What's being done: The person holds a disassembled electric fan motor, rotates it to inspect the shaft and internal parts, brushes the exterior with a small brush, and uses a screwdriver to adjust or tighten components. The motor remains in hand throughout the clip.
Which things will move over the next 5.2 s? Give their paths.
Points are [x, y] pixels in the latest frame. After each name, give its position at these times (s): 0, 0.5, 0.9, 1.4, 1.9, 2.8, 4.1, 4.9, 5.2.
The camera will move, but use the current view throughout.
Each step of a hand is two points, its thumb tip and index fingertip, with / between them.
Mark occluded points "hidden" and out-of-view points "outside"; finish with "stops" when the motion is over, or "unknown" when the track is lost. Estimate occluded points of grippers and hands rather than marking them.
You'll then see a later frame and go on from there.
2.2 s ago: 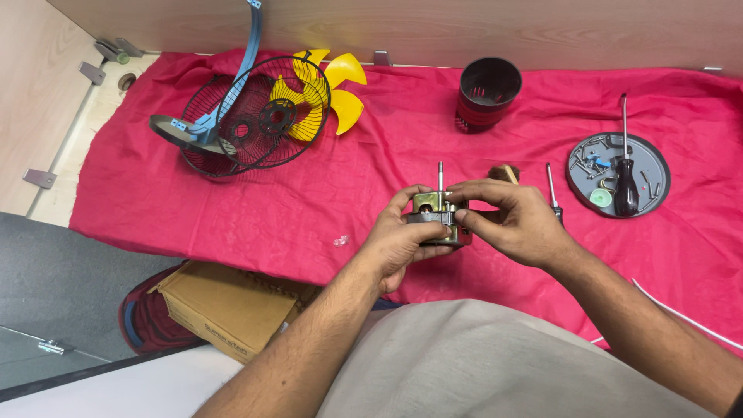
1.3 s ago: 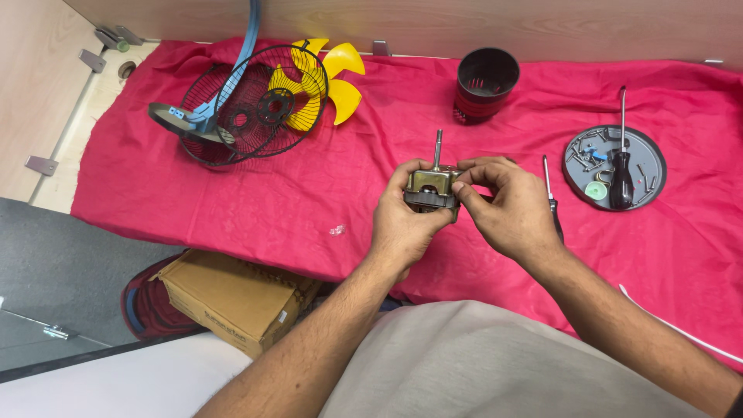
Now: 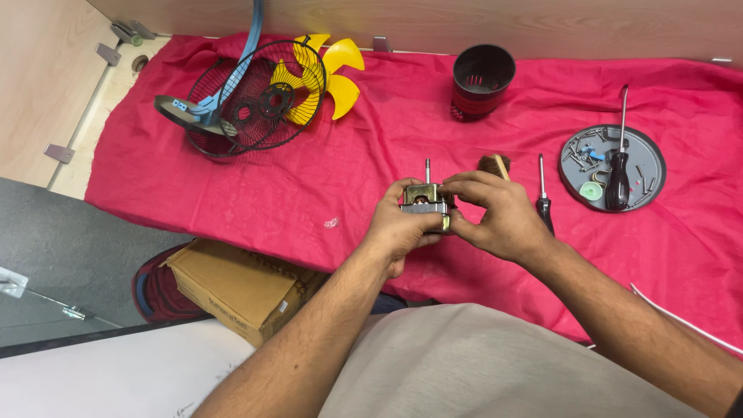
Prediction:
metal fan motor with shaft: [425, 206] [417, 189] [414, 189] [411, 185] [414, 182] [413, 169] [407, 170] [414, 173] [418, 185]
left hand: [444, 220]/[422, 183] [428, 195]/[409, 168] [419, 178]/[406, 170] [419, 178]/[402, 171] [421, 174]/[403, 168] [420, 162]/[401, 154] [416, 166]/[397, 153] [419, 168]/[403, 153] [418, 170]/[413, 162]
right hand: [450, 217]/[443, 187] [439, 195]/[452, 180] [429, 199]/[438, 197] [414, 199]/[428, 209] [414, 193]/[438, 197] [416, 182]/[433, 183] [419, 186]/[429, 185] [420, 189]/[430, 163] [420, 206]/[426, 181]

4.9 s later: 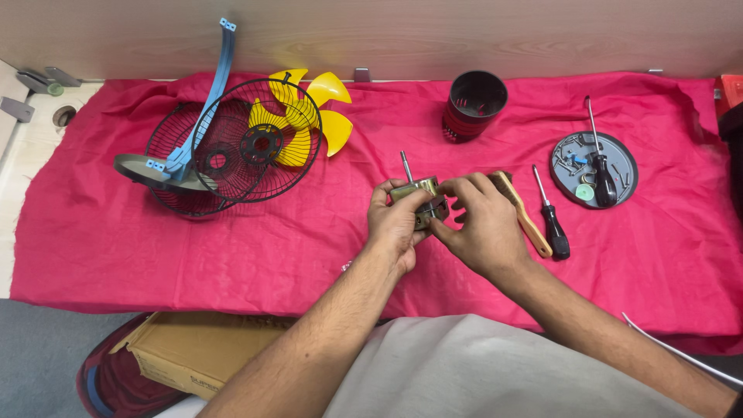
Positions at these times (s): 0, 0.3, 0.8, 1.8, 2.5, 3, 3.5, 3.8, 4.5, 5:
metal fan motor with shaft: [419, 201] [424, 213] [408, 202] [398, 214] [396, 214] [404, 216] [401, 221] [400, 221] [401, 218] [400, 214]
black-handled screwdriver: [549, 212] [549, 212] [549, 212] [549, 212] [545, 212] [479, 207] [471, 223] [465, 228] [460, 227] [466, 232]
left hand: [426, 196]/[402, 182] [425, 199]/[414, 190] [414, 181]/[395, 183] [416, 216]/[387, 195] [421, 231]/[379, 197] [424, 223]/[391, 199] [424, 228]/[391, 203] [418, 223]/[387, 206] [418, 218]/[388, 202] [420, 217]/[389, 197]
right hand: [436, 218]/[443, 192] [436, 235]/[440, 210] [427, 216]/[441, 209] [451, 214]/[455, 217] [542, 231]/[555, 222] [495, 221]/[479, 205] [481, 231]/[465, 215] [472, 236]/[459, 221] [470, 245]/[453, 222] [470, 251]/[463, 228]

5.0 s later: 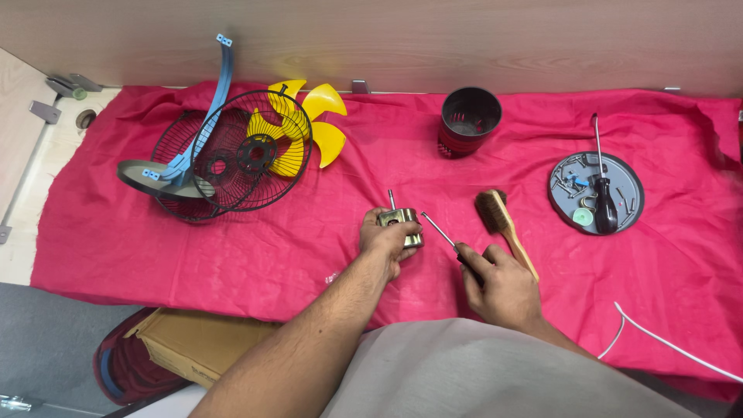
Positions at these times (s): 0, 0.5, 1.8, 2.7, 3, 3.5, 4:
metal fan motor with shaft: [399, 228] [398, 228] [355, 225] [340, 198] [359, 215] [390, 225] [405, 218]
black-handled screwdriver: [460, 252] [469, 256] [489, 254] [482, 253] [478, 261] stops
tiny metal nut: hidden hidden [417, 304] [417, 304] [417, 304] [435, 284] [461, 250]
left hand: [418, 231]/[390, 210] [414, 231]/[386, 212] [354, 230]/[336, 208] [329, 211]/[317, 184] [357, 224]/[339, 196] [393, 248]/[372, 203] [404, 235]/[387, 196]
right hand: [465, 270]/[459, 246] [470, 268]/[469, 248] [487, 269]/[499, 260] [484, 266]/[493, 250] [429, 311]/[424, 297] [438, 288]/[438, 283] [463, 254]/[462, 252]

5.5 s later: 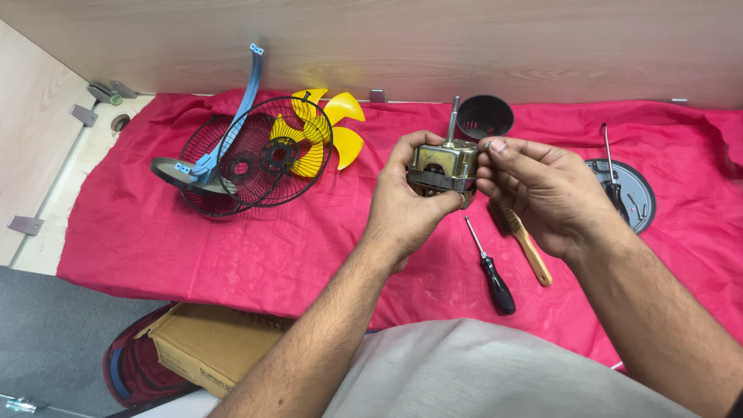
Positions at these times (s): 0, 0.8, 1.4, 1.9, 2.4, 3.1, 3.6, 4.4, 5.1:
metal fan motor with shaft: [443, 170] [441, 191] [446, 182] [447, 186] [440, 188] [434, 191] [431, 194] [427, 195] [430, 201]
tiny metal nut: [482, 145] [470, 182] [472, 176] hidden hidden hidden hidden hidden hidden
left hand: [466, 196]/[442, 139] [461, 218]/[443, 166] [464, 207]/[446, 159] [471, 210]/[452, 163] [466, 210]/[445, 165] [457, 219]/[433, 168] [454, 221]/[432, 171] [447, 223]/[429, 174] [451, 226]/[430, 179]
right hand: [501, 145]/[485, 147] [485, 179]/[478, 186] [475, 179]/[473, 187] [479, 184]/[483, 182] [469, 186]/[474, 181] [463, 189]/[463, 180] [459, 192]/[463, 186] [453, 200]/[452, 186] [457, 198]/[458, 198]

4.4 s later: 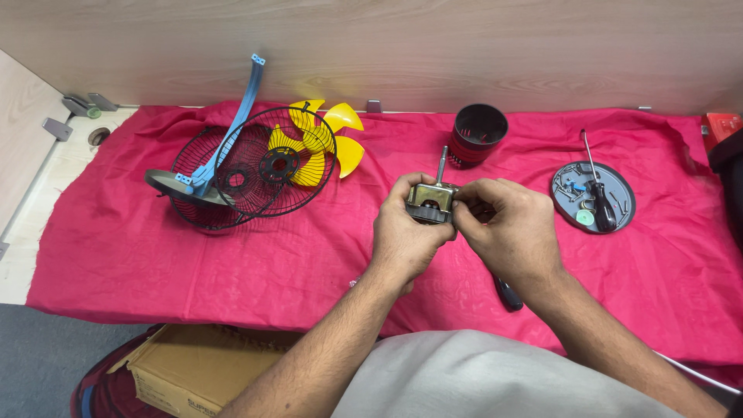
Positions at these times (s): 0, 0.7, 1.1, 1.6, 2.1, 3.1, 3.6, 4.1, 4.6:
metal fan motor with shaft: [432, 203] [436, 208] [444, 203] [460, 196] [465, 197] [467, 182] [473, 182] [473, 184] [472, 188]
left hand: [454, 229]/[432, 184] [458, 231]/[434, 188] [467, 229]/[441, 183] [487, 221]/[461, 174] [490, 223]/[465, 175] [495, 206]/[468, 160] [500, 202]/[472, 158] [495, 206]/[472, 163] [494, 208]/[472, 165]
right hand: [460, 206]/[459, 193] [462, 204]/[462, 205] [476, 204]/[473, 192] [493, 196]/[491, 186] [495, 192]/[492, 195] [502, 183]/[496, 178] [509, 185]/[505, 178] [510, 185]/[503, 180] [506, 189]/[506, 181]

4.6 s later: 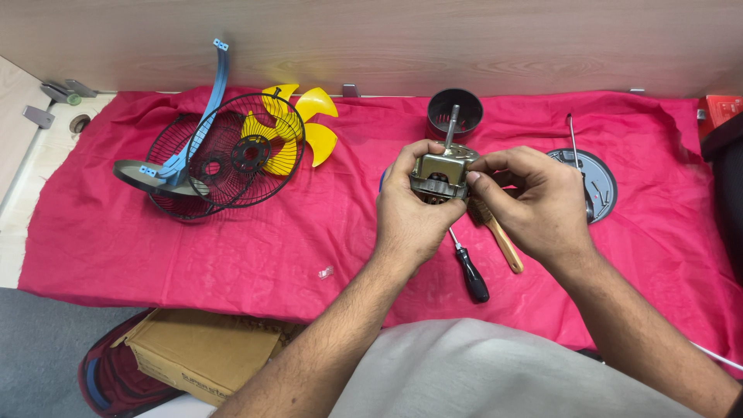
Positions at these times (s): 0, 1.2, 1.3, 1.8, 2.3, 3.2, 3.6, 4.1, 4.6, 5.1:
right hand: [475, 177]/[477, 168] [480, 173]/[481, 184] [481, 172]/[484, 183] [476, 167]/[472, 175] [469, 171]/[466, 175] [470, 167]/[463, 165] stops

